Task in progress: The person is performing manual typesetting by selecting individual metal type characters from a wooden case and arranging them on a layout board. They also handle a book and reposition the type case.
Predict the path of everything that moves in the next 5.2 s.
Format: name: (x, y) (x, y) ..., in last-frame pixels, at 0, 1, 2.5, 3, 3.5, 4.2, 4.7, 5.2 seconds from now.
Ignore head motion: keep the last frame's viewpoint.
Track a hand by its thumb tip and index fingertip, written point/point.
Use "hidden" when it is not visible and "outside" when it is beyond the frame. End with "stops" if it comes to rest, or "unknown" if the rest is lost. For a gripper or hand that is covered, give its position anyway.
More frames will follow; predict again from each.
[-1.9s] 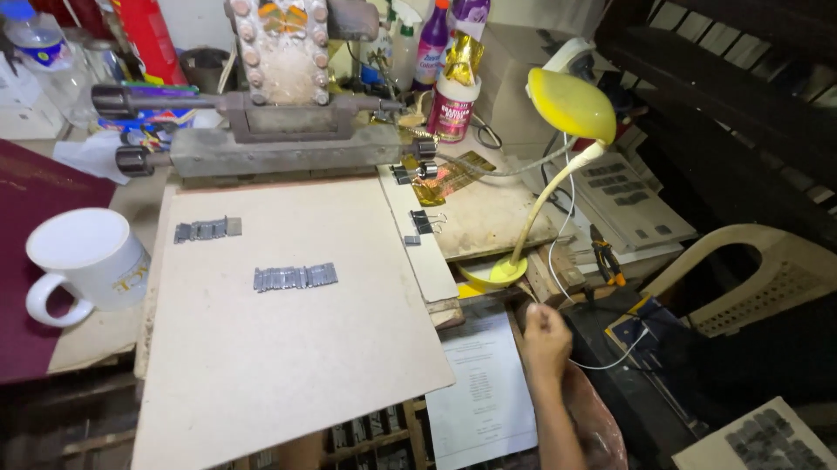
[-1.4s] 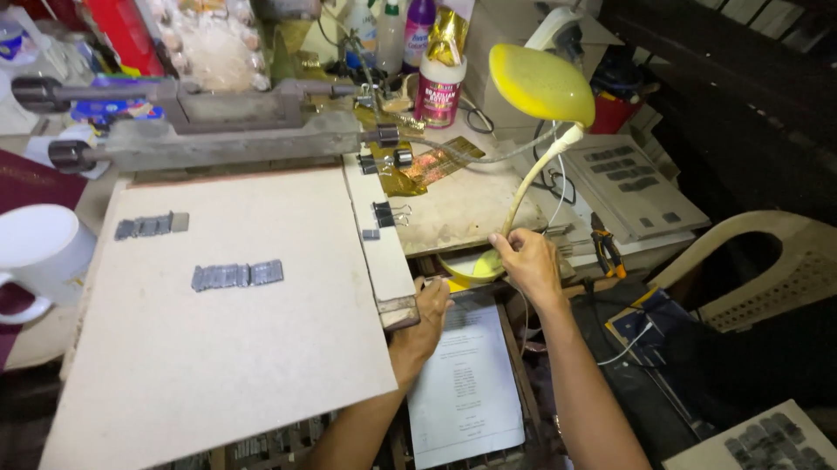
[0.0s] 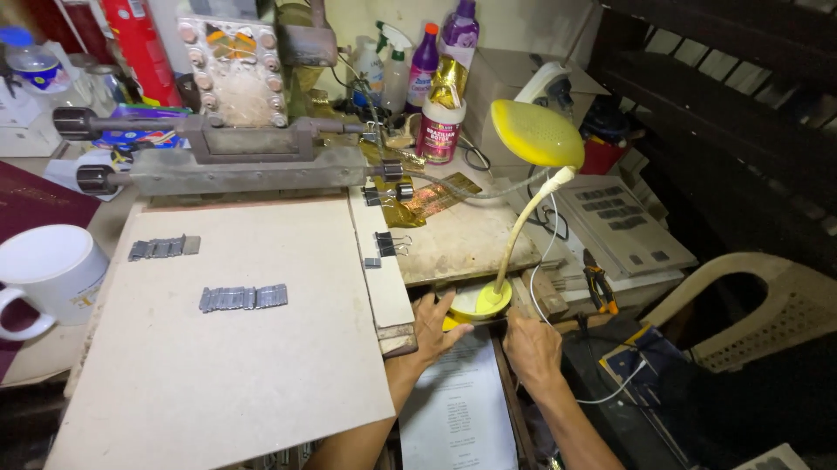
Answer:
yellow gooseneck desk lamp: (540, 196) (546, 222) (286, 453) stops
short row of metal type: (269, 296) (269, 296) (278, 356) (302, 338) (283, 348) outside outside outside
left hand: (470, 328)/(452, 295) (475, 326)/(454, 288) outside (260, 369)/(275, 357) (262, 358)/(262, 364) (217, 406)/(228, 396) outside outside
right hand: (513, 325)/(515, 333) (620, 139)/(591, 138) (285, 359)/(273, 342) (315, 349)/(286, 316) (301, 359)/(271, 317) (267, 377)/(255, 325) outside outside

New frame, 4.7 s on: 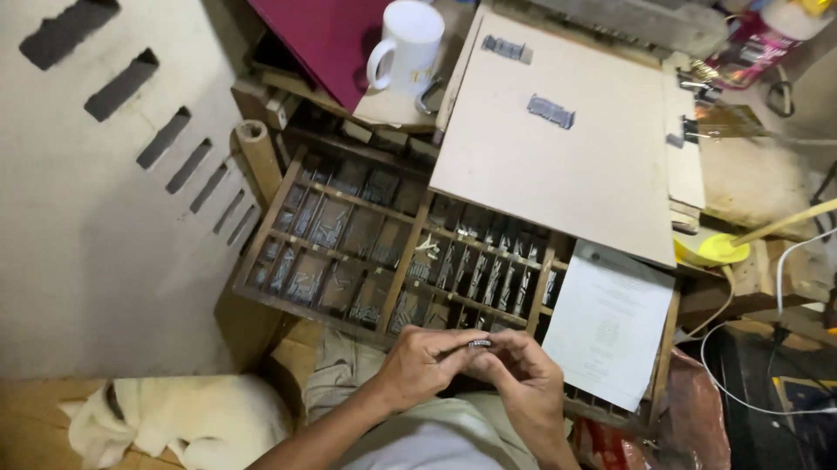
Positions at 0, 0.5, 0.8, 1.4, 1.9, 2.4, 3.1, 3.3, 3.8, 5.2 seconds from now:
short row of metal type: (480, 343) (472, 355) (472, 355) (414, 358) (416, 366) (419, 363) (410, 352) (412, 351) (392, 328) (390, 311)
left hand: (479, 353)/(488, 333) (473, 354)/(485, 335) (474, 355)/(485, 336) (426, 357)/(428, 352) (419, 364)/(426, 359) (421, 364)/(427, 355) (412, 353)/(416, 342) (408, 350)/(415, 341) (369, 329)/(380, 318) (354, 317)/(358, 293)
right hand: (482, 357)/(488, 342) (480, 361)/(481, 344) (480, 361)/(482, 345) (491, 356)/(489, 361) (466, 289)/(468, 285) (467, 286)/(475, 273) (472, 324)/(500, 292) (464, 323)/(493, 291) (406, 307)/(402, 312) (363, 314)/(358, 301)

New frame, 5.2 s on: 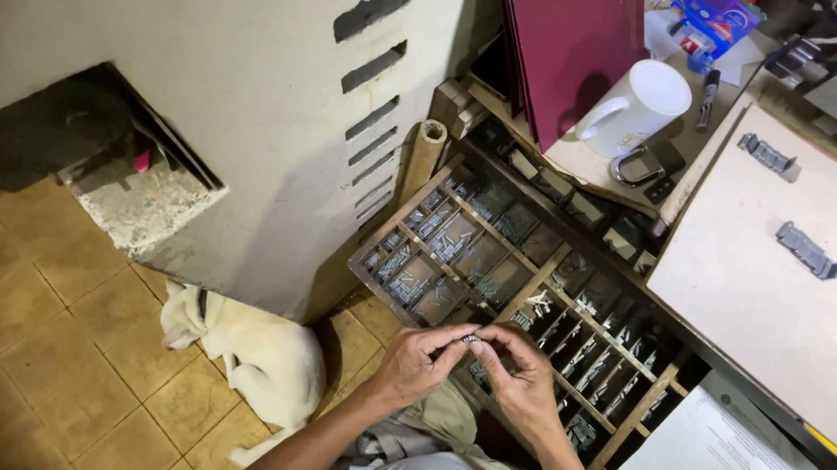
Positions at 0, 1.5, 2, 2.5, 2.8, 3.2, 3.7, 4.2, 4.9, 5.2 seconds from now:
short row of metal type: (471, 338) (427, 326) (439, 339) (446, 368) (461, 379) (458, 383) (462, 382) (463, 382) (464, 387) (460, 389)
left hand: (466, 346)/(477, 325) (424, 333)/(436, 317) (430, 345)/(443, 322) (449, 375)/(460, 368) (467, 389)/(476, 377) (466, 393)/(474, 382) (470, 393)/(478, 379) (470, 390)/(478, 381) (463, 395)/(478, 385) (461, 395)/(476, 382)
right hand: (476, 349)/(475, 333) (456, 311)/(450, 302) (439, 348)/(438, 331) (536, 390)/(534, 387) (603, 383)/(599, 385) (603, 384)/(616, 373) (601, 423)/(645, 409) (577, 418)/(626, 401) (489, 415)/(482, 414) (483, 418)/(476, 422)

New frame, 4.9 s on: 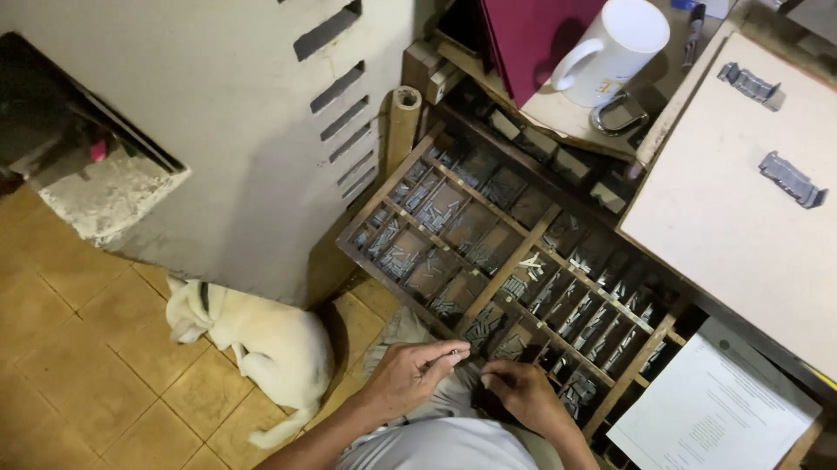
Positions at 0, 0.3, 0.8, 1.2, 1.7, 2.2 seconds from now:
short row of metal type: (455, 351) (451, 353) (436, 321) (414, 287) (419, 296) hidden
left hand: (454, 359)/(469, 348) (452, 359)/(467, 345) (436, 323)/(453, 309) (414, 292)/(426, 270) (416, 303)/(427, 280) (421, 351)/(430, 325)
right hand: (485, 377)/(479, 378) (480, 381)/(474, 386) (455, 243)/(450, 255) (444, 219)/(441, 213) (423, 311)/(415, 293) (569, 363)/(569, 359)

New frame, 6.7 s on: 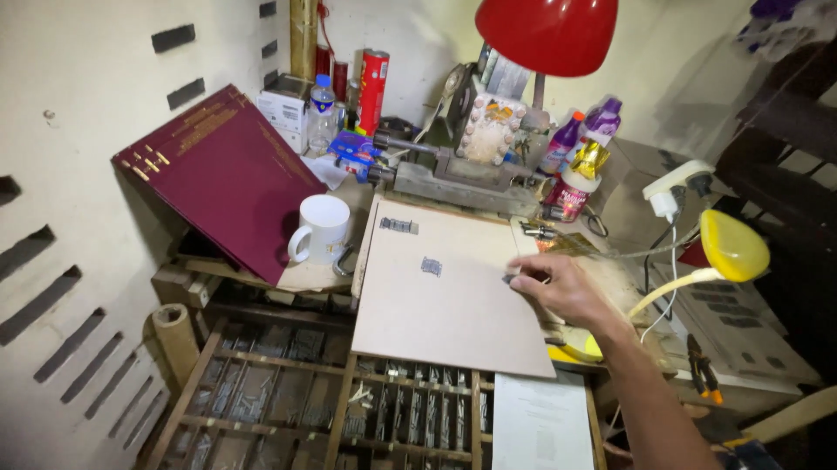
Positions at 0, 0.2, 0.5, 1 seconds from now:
right hand: (514, 286)/(507, 269) (512, 288)/(506, 284) (582, 325)/(578, 328) outside

